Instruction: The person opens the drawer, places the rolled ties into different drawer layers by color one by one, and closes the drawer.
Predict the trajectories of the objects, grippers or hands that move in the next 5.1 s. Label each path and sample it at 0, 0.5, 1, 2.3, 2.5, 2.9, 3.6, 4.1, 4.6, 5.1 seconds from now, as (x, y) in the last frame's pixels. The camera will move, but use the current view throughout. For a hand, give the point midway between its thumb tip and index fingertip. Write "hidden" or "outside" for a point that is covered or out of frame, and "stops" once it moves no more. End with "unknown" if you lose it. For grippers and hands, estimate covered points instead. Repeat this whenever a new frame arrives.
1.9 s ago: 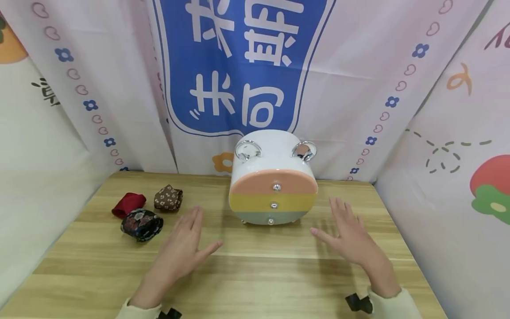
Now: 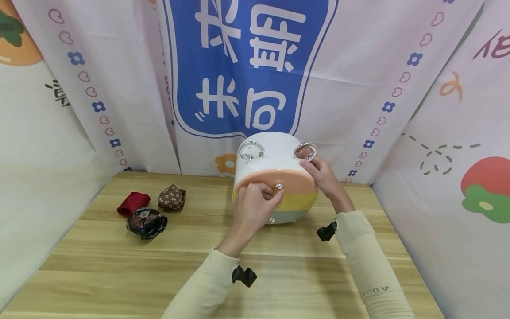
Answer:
peach drawer: (278, 181) (274, 182) (274, 184) (276, 197) (277, 199) (277, 202) stops
left hand: (274, 195) (273, 194) (272, 196) (275, 217) (276, 221) (277, 228) (273, 237) (238, 243) (181, 216) (140, 202)

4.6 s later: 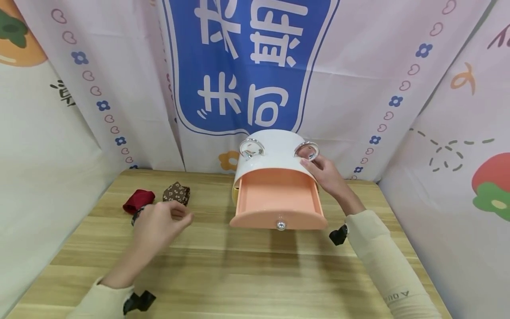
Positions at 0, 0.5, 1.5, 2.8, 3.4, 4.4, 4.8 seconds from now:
red rolled tie: (139, 200) (139, 200) (140, 198) (139, 187) (169, 178) (252, 181) (275, 182)
left hand: (183, 214) (143, 200) (128, 203) (131, 190) (163, 182) (242, 186) (265, 188)

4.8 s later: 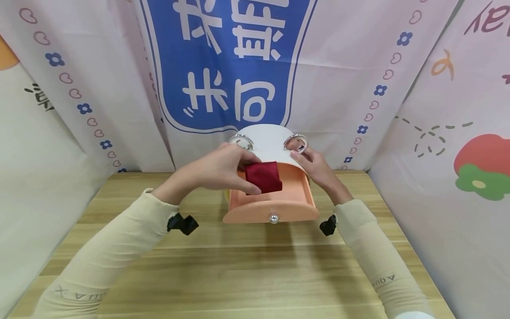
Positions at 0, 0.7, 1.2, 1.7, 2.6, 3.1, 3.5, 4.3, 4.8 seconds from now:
peach drawer: (271, 198) (271, 198) (271, 198) (271, 198) (271, 198) (270, 201) (270, 198) (269, 186) (268, 179)
red rolled tie: (264, 177) (271, 189) (271, 190) (269, 191) (269, 191) (269, 191) (268, 187) (267, 171) hidden
left hand: (255, 183) (263, 193) (262, 190) (253, 179) (265, 229) (267, 225) (266, 223) (262, 204) (259, 196)

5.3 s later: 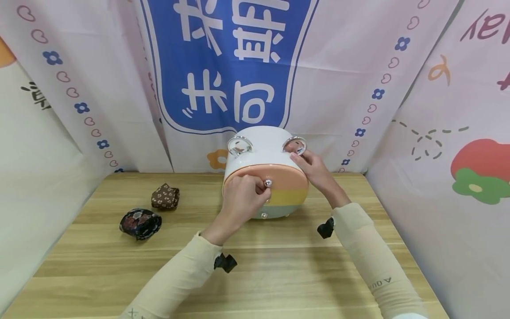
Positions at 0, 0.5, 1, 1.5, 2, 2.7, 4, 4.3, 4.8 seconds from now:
yellow drawer: (278, 197) (278, 197) (278, 197) (278, 197) (266, 198) (266, 197) (267, 203) (267, 205) (268, 209)
left hand: (259, 192) (259, 191) (258, 195) (256, 208) (257, 212) (257, 208) (260, 219) (260, 224) (262, 231)

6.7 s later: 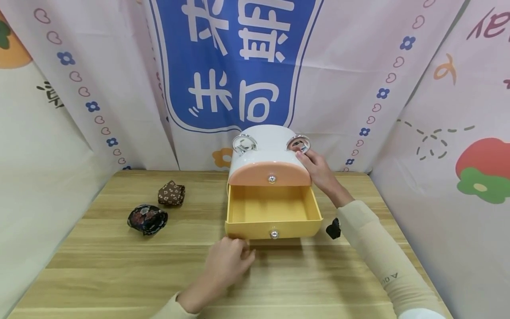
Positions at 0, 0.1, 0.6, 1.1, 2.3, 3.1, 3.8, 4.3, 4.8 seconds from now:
brown patterned rolled tie: (171, 194) (171, 194) (171, 194) (175, 191) (174, 192) (175, 188) (191, 191) (205, 191) (230, 193)
left hand: (243, 255) (233, 258) (193, 218) (171, 197) (168, 200) (166, 196) (182, 190) (195, 191) (222, 193)

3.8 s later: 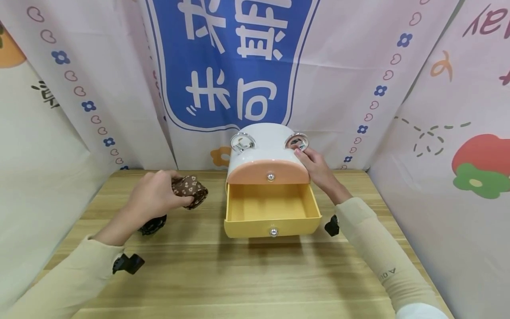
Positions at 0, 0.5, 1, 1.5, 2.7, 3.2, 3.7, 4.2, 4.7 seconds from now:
brown patterned rolled tie: (190, 191) (203, 190) (229, 192) (249, 195) (266, 203) stops
left hand: (181, 189) (194, 191) (221, 192) (241, 195) (258, 205) (260, 206) (259, 208) (253, 198) (256, 220)

